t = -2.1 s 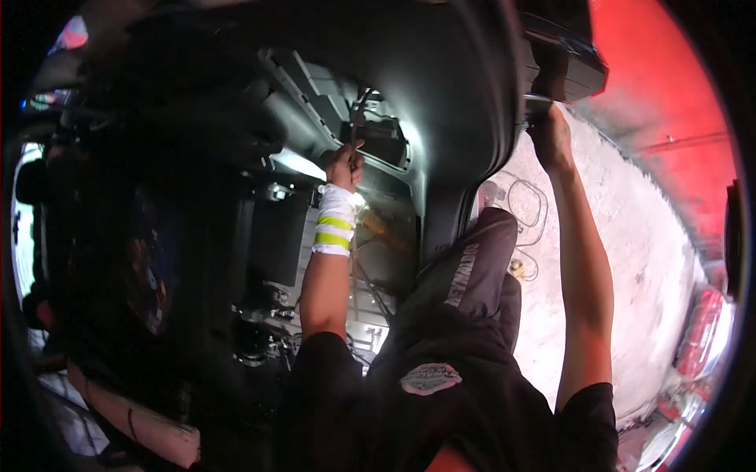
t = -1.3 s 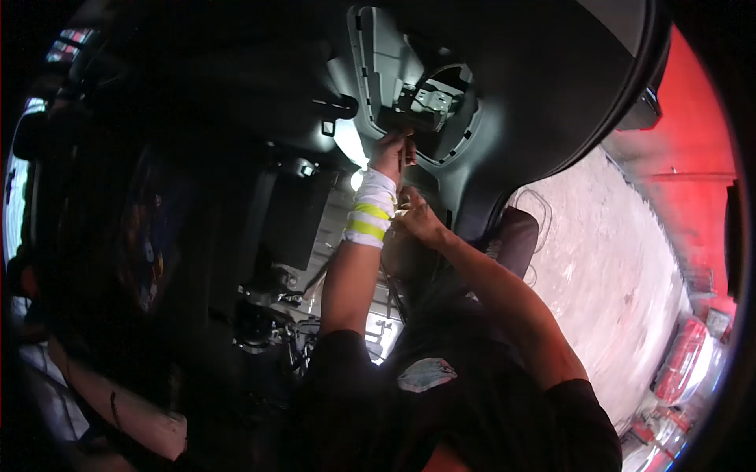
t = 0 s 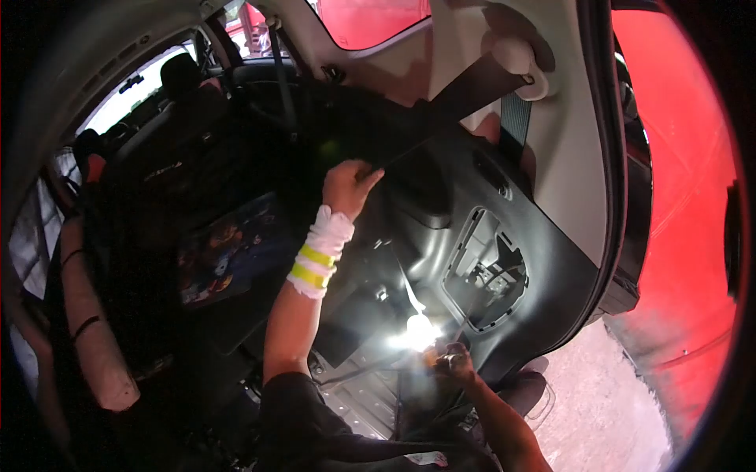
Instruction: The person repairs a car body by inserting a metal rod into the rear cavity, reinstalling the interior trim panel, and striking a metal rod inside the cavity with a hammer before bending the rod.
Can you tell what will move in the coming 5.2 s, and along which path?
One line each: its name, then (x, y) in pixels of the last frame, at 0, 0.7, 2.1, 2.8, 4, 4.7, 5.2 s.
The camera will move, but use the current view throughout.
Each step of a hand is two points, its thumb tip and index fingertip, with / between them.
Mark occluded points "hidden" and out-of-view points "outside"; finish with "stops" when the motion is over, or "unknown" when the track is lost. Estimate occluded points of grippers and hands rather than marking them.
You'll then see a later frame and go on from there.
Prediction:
black seat belt: (390, 162) (338, 153) (372, 208) (347, 204) (367, 189) (376, 172) (379, 142)
left hand: (379, 172)/(369, 173) (314, 165)/(314, 166) (353, 225)/(352, 224) (327, 214)/(322, 215) (333, 212)/(332, 210) (340, 197)/(339, 187) (346, 170)/(345, 158)
right hand: (448, 353)/(447, 346) (449, 367)/(450, 358) (455, 364)/(454, 351) (455, 364)/(457, 354) (455, 354)/(455, 348) (430, 257)/(436, 216) (438, 170)/(450, 99)

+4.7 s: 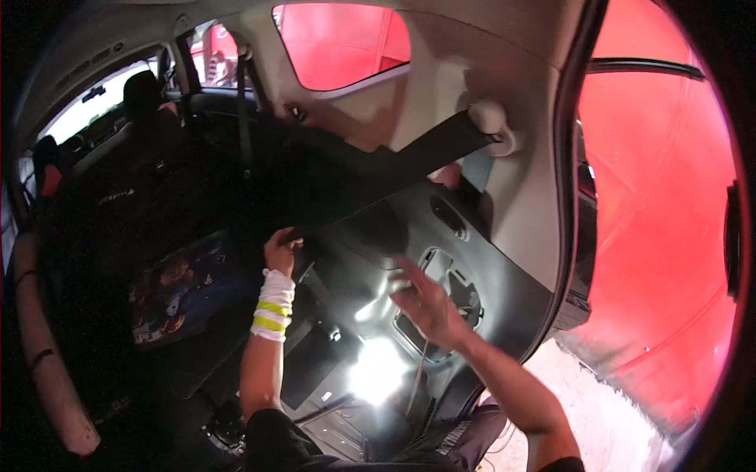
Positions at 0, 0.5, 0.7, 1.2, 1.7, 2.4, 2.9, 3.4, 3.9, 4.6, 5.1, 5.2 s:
black seat belt: (331, 215) (340, 187) (349, 180) (399, 180) (422, 250) (412, 301) (373, 256) (382, 220) (342, 280) (319, 314) stops
left hand: (296, 239)/(295, 229) (309, 214)/(308, 201) (312, 207)/(314, 205) (386, 214)/(387, 200) (430, 291)/(432, 271) (396, 301)/(399, 284) (383, 273)/(376, 262) (367, 258)/(356, 237) unknown
right hand: (396, 298)/(400, 259) (414, 220)/(427, 154) (437, 249)/(429, 199) (486, 236)/(482, 197) (502, 247)/(495, 207) (438, 279)/(446, 270) (426, 288)/(419, 272) (442, 287)/(435, 262) unknown

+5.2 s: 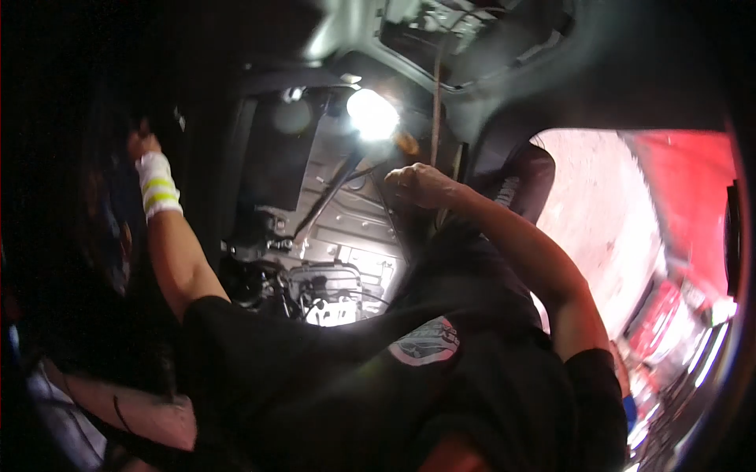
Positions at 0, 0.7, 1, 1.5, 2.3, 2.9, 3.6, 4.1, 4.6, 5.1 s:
black seat belt: (260, 83) (173, 76) (320, 33) hidden hidden hidden hidden hidden hidden hidden
small dark metal plate: hidden (502, 132) (502, 132) (502, 132) (502, 132) (502, 132) (502, 132) (504, 135) (537, 171) (584, 231)
left hand: (145, 118)/(141, 131) (203, 75)/(212, 100) (314, 15)/(314, 41) (497, 72)/(479, 73) (546, 205)/(543, 197) (548, 204)/(548, 192) (520, 155)/(517, 151) (504, 139)/(505, 130) (543, 182)/(536, 169) (575, 231)/(569, 223)
right hand: (400, 191)/(391, 179) (560, 232)/(559, 224) (526, 251)/(523, 247) (533, 227)/(530, 222) (494, 279)/(489, 275) (530, 246)/(534, 240) (535, 222)/(536, 218) (536, 226)/(537, 219) (540, 219)/(544, 214) (582, 234)/(578, 227)

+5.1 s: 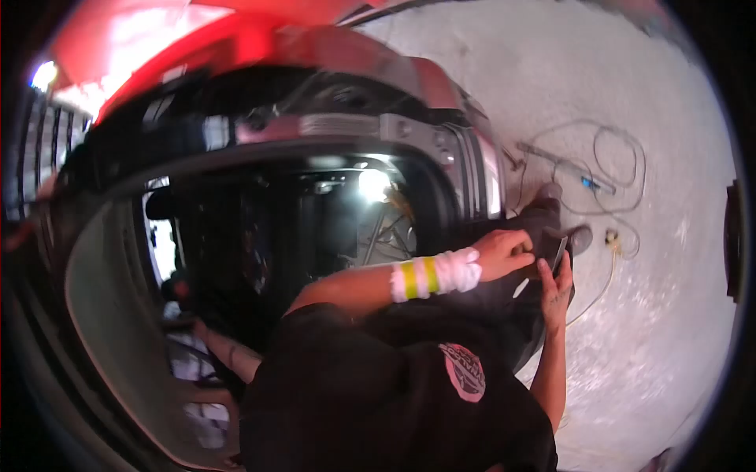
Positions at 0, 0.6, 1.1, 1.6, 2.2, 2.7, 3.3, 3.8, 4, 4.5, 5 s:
black seat belt: hidden (241, 165) (245, 188) (280, 192) (272, 178) (268, 179) (271, 178) (267, 170) (264, 170) (257, 170) (257, 148)
small dark metal plate: (560, 254) (372, 278) (341, 236) (299, 197) (264, 197) (276, 196) (269, 201) (276, 194) (278, 195) (275, 194) (271, 187)
left hand: (527, 256)/(523, 247) (228, 165)/(227, 171) (252, 196)/(254, 207) (267, 196)/(266, 203) (263, 201)/(262, 200) (261, 200)/(260, 199) (262, 201)/(259, 198) (271, 194)/(265, 195) (274, 199)/(265, 201) (279, 196)/(269, 199) (277, 195)/(264, 193)
right hand: (544, 259)/(547, 250) (370, 290)/(384, 279) (345, 243)/(352, 233) (303, 196)/(306, 196) (269, 203)/(271, 201) (273, 192)/(283, 192) (270, 206)/(272, 198) (370, 223)/(374, 199) (411, 246)/(421, 221) (394, 252)/(394, 228) (351, 224)/(343, 207)

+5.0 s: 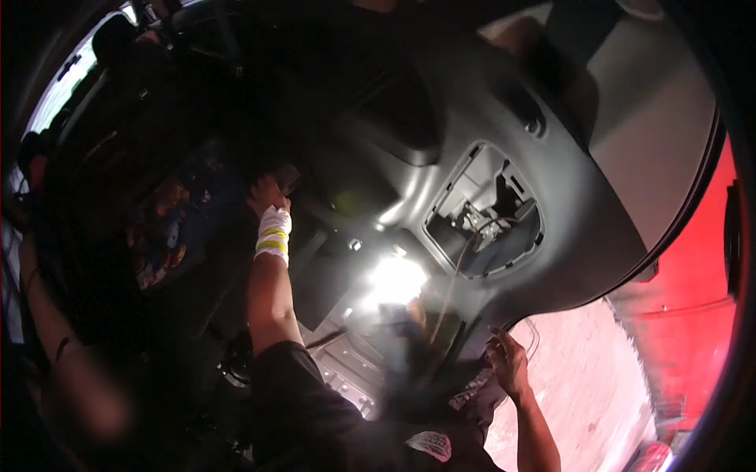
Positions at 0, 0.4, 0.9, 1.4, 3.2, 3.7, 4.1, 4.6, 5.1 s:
black seat belt: (325, 124) (351, 118) (340, 119) (335, 129) hidden hidden hidden hidden hidden
small dark metal plate: (287, 178) (288, 173) (291, 175) (253, 215) hidden hidden hidden hidden hidden
left hand: (282, 194)/(269, 175) (286, 191)/(268, 174) (287, 192)/(271, 175) (256, 227)/(239, 202) unknown
right hand: (495, 348)/(495, 329) (462, 263)/(451, 219) (458, 49)/(433, 22) (443, 69)/(434, 60) unknown

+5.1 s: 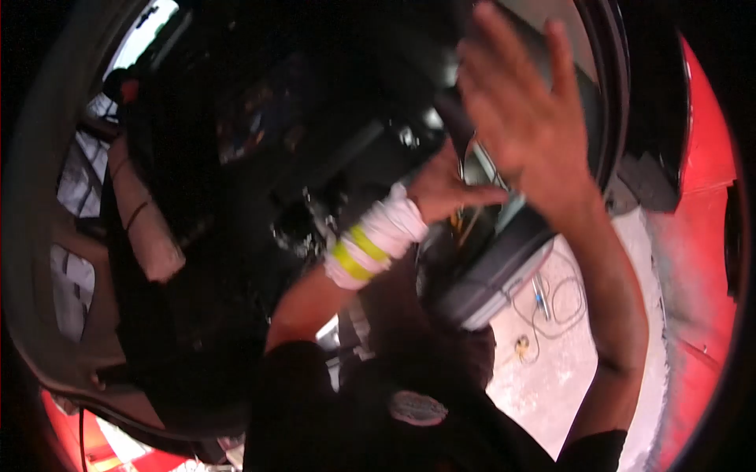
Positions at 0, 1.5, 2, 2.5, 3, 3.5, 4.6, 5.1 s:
left hand: (491, 188)/(467, 117) (309, 3)/(308, 3) outside outside outside outside outside outside
right hand: (486, 101)/(475, 74) outside outside outside outside outside outside outside

